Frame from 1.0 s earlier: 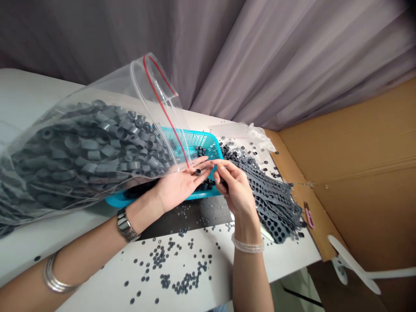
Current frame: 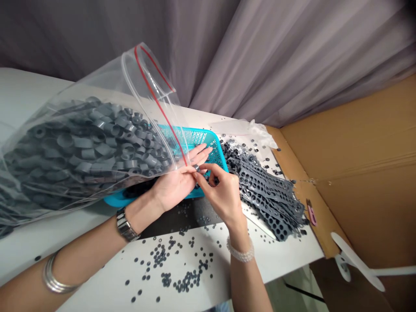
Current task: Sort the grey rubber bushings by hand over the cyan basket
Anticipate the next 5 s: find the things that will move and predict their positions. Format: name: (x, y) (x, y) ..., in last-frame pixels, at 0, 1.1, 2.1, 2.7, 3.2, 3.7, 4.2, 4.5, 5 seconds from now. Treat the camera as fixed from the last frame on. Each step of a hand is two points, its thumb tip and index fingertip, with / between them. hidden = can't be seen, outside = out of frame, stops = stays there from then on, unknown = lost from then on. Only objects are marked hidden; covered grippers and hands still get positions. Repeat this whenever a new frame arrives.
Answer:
small bunch of grey rubber bushings: (215, 181) (216, 180) (205, 112) hidden hidden hidden hidden hidden hidden
left hand: (198, 171)/(205, 143) (197, 170)/(204, 144) (194, 162)/(203, 152) (219, 206)/(211, 206) (253, 277)/(254, 283) (212, 166)/(207, 151) (195, 153)/(199, 151) (201, 156)/(203, 154) (202, 149)/(203, 147)
right hand: (199, 173)/(199, 170) (204, 170)/(198, 164) (229, 76)/(200, 87) (210, 144)/(205, 143) (165, 188)/(163, 165) (199, 146)/(199, 141) (208, 158)/(201, 153) (214, 163)/(203, 156) (221, 147)/(210, 142)

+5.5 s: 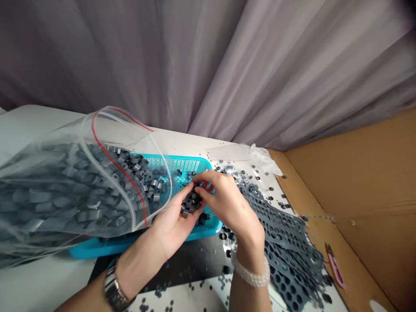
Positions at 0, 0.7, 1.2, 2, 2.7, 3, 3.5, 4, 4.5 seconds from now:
left hand: (193, 185)/(193, 179) (188, 185)/(189, 179) (188, 182)/(196, 178) (190, 185)/(197, 178) (192, 187)/(198, 180) (191, 187)/(197, 180) (194, 184)/(197, 178) (197, 196)/(198, 188) (195, 191)/(199, 182)
right hand: (202, 187)/(191, 182) (214, 174)/(207, 166) (225, 180)/(221, 187) (213, 195)/(209, 188) (209, 199)/(203, 188) (212, 199)/(205, 183) (213, 197)/(210, 199) stops

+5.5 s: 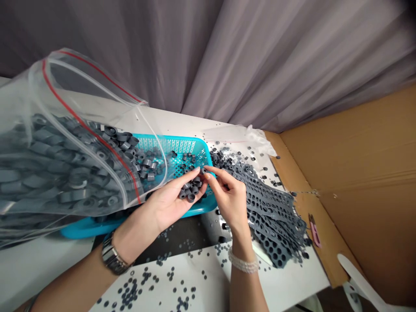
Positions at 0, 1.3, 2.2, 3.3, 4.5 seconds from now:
handful of grey rubber bushings: (190, 189) (186, 181) (186, 183) (188, 187) (186, 187)
left hand: (194, 172)/(196, 166) (185, 166)/(194, 160) (189, 166)/(200, 162) (191, 172)/(199, 163) (192, 173)/(203, 166)
right hand: (207, 176)/(203, 170) (207, 179)/(201, 176) (228, 169)/(218, 166) (203, 178)/(201, 179) (229, 168)/(223, 181)

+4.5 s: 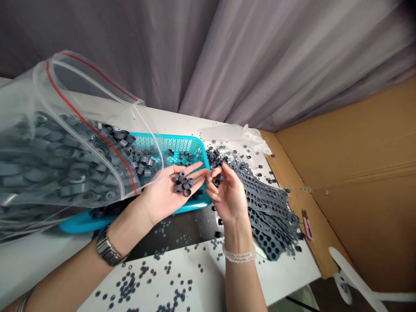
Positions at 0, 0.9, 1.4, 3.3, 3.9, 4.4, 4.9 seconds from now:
left hand: (187, 169)/(199, 164) (184, 169)/(189, 160) (188, 170)/(193, 160) (176, 164)/(184, 161) (181, 162)/(191, 157) (180, 166)/(191, 160) (177, 165)/(189, 162)
right hand: (224, 165)/(217, 176) (192, 181)/(187, 180) (198, 180)/(192, 173) (194, 104)/(175, 101) (199, 183)/(196, 177) (180, 193)/(174, 182) (180, 193)/(179, 179)

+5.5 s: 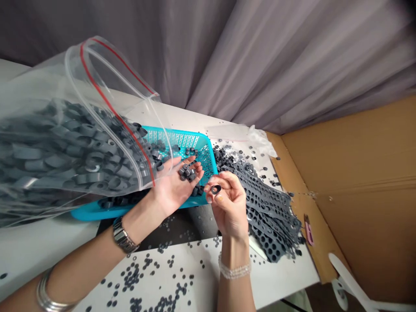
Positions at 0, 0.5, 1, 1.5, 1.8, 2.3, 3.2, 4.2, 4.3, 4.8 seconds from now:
handful of grey rubber bushings: (188, 173) (190, 175) (193, 177) (191, 176) (191, 176) (190, 176) (194, 178) (200, 183) stops
left hand: (181, 160)/(194, 156) (186, 160)/(201, 156) (191, 162)/(206, 158) (190, 162)/(203, 159) (189, 163)/(203, 159) (190, 163)/(202, 159) (192, 162)/(207, 159) (207, 176)/(213, 169) (209, 174)/(213, 169) (208, 171)/(210, 170)
right hand: (215, 193)/(220, 176) (230, 174)/(225, 175) (234, 173)/(216, 170) (228, 195)/(225, 166) (222, 189)/(228, 166) (224, 181)/(226, 168) (221, 178)/(217, 177) (219, 178)/(218, 175) (218, 180)/(217, 174) (214, 183)/(217, 165)

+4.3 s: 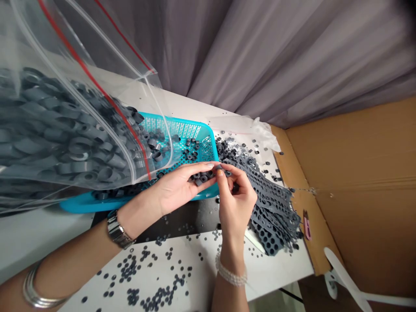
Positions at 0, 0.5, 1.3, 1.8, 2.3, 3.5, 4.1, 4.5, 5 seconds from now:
handful of grey rubber bushings: (202, 178) (202, 178) (199, 177) (198, 176) (201, 178) (197, 175) (192, 170) (190, 167) (190, 173)
left hand: (211, 167)/(216, 161) (211, 164)/(213, 162) (204, 163)/(216, 160) (198, 157)/(202, 157) (201, 161)/(201, 160) (210, 172)/(216, 156) (193, 154)/(201, 156) (191, 153)/(212, 150) (190, 152)/(210, 149)
right hand: (221, 173)/(220, 167) (216, 177)/(221, 157) (248, 176)/(235, 176) (211, 179)/(211, 169) (222, 171)/(220, 177) (244, 174)/(238, 177) (203, 165)/(199, 157) (195, 168)/(187, 162) (192, 168)/(190, 163)

